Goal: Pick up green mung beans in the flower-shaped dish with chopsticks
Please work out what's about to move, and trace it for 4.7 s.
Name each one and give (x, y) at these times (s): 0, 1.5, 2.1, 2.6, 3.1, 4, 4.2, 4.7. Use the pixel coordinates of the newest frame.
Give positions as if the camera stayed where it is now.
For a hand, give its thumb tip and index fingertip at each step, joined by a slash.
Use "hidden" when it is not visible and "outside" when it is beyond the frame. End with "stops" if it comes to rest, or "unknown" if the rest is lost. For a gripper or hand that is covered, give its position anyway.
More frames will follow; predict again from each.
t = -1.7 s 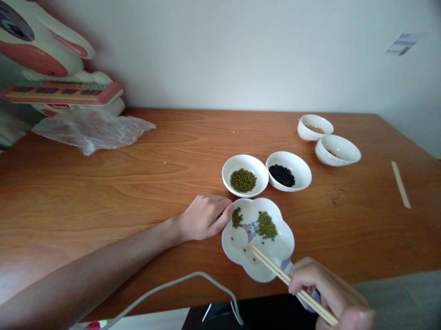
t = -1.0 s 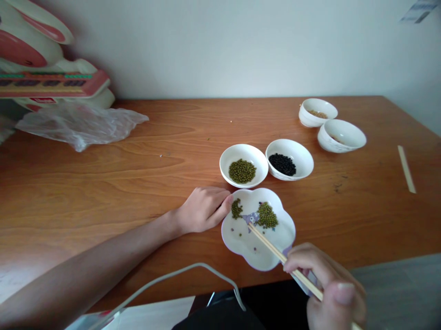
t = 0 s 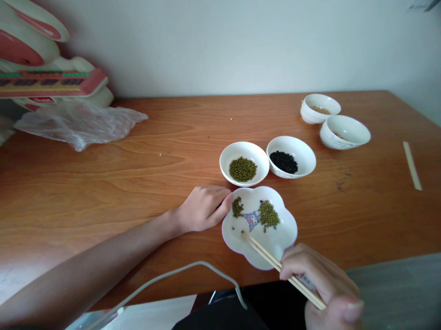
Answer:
pair of wooden chopsticks: (295, 281) (347, 227) (340, 306) (334, 306) (335, 309) (347, 192) (341, 195) (334, 198)
left hand: (233, 199)/(224, 211) (234, 200)/(224, 211) (233, 199)/(224, 210) (231, 201)/(222, 211) (231, 198)/(220, 208) (230, 195)/(220, 207) (228, 194)/(219, 207) (229, 191)/(219, 207)

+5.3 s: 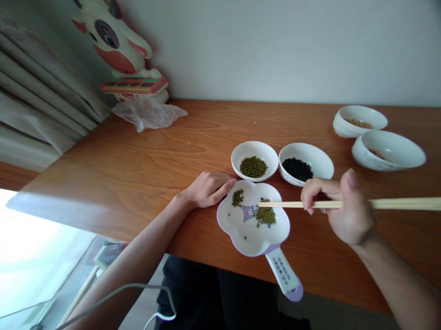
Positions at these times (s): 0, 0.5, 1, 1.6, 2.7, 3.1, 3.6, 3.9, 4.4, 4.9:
pair of wooden chopsticks: (345, 204) (337, 210) (338, 212) (356, 198) (335, 216) (342, 215) (359, 193) (363, 197) (347, 217) (344, 220)
right hand: (349, 172)/(309, 211) (345, 182)/(304, 216) (351, 185)/(305, 218) (436, 176)/(329, 190) (343, 192)/(300, 225) (366, 188)/(308, 224) (423, 164)/(330, 183) outside/(340, 202) (371, 189)/(317, 235) (360, 196)/(309, 235)

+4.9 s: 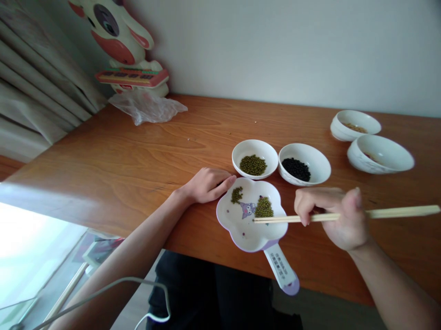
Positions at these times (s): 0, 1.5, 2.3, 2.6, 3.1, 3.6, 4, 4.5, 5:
pair of wooden chopsticks: (343, 216) (333, 222) (343, 216) (361, 192) (362, 201) (337, 212) (334, 215) (337, 217) (336, 221)
right hand: (359, 193)/(308, 231) (336, 204)/(297, 231) (381, 194)/(312, 224) outside/(342, 191) (404, 173)/(327, 200) (368, 185)/(312, 225) (356, 195)/(307, 229) (356, 194)/(309, 229) (350, 201)/(305, 232)

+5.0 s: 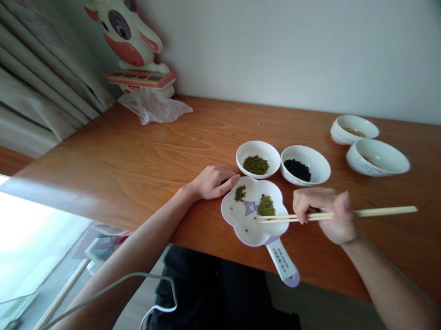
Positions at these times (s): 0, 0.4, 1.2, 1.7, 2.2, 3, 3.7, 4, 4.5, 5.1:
pair of wooden chopsticks: (335, 215) (330, 218) (330, 219) (346, 204) (363, 179) (319, 196) (302, 205) (300, 204) (316, 196) (337, 181)
right hand: (347, 197)/(306, 227) (339, 199)/(302, 228) (336, 199)/(300, 231) (385, 176)/(322, 210) (412, 151)/(331, 173) (346, 174)/(296, 202) (320, 189)/(281, 212) (317, 190)/(278, 212) (380, 179)/(304, 202) (382, 156)/(315, 186)

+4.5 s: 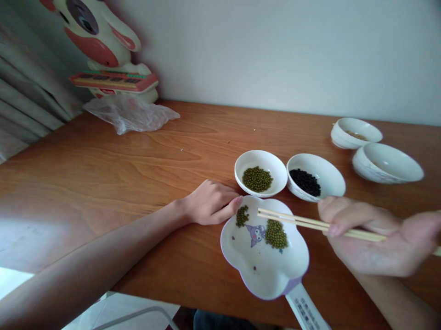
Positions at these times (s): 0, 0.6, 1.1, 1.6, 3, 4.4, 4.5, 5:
pair of wooden chopsticks: (355, 234) (387, 215) (376, 234) (377, 243) (355, 236) (336, 244) (339, 241) (376, 210)
right hand: outside/(338, 242) outside/(351, 219) (403, 210)/(334, 257) (422, 219)/(340, 266) (379, 208)/(317, 256) (344, 219)/(308, 269) (356, 210)/(311, 264) outside/(355, 205)

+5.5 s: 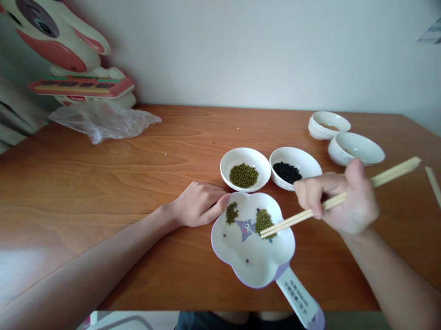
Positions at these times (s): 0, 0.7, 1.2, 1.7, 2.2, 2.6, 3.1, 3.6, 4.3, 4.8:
pair of wooden chopsticks: (341, 198) (336, 204) (329, 207) (327, 209) (326, 208) (319, 209) (320, 209) (321, 211) (336, 207) (349, 186)
right hand: (358, 159)/(325, 221) (340, 170)/(319, 232) (331, 175)/(313, 234) (328, 177)/(310, 237) (329, 175)/(306, 232) (320, 177)/(298, 231) (327, 177)/(296, 230) (327, 182)/(298, 234) (347, 171)/(313, 227) (403, 153)/(330, 183)

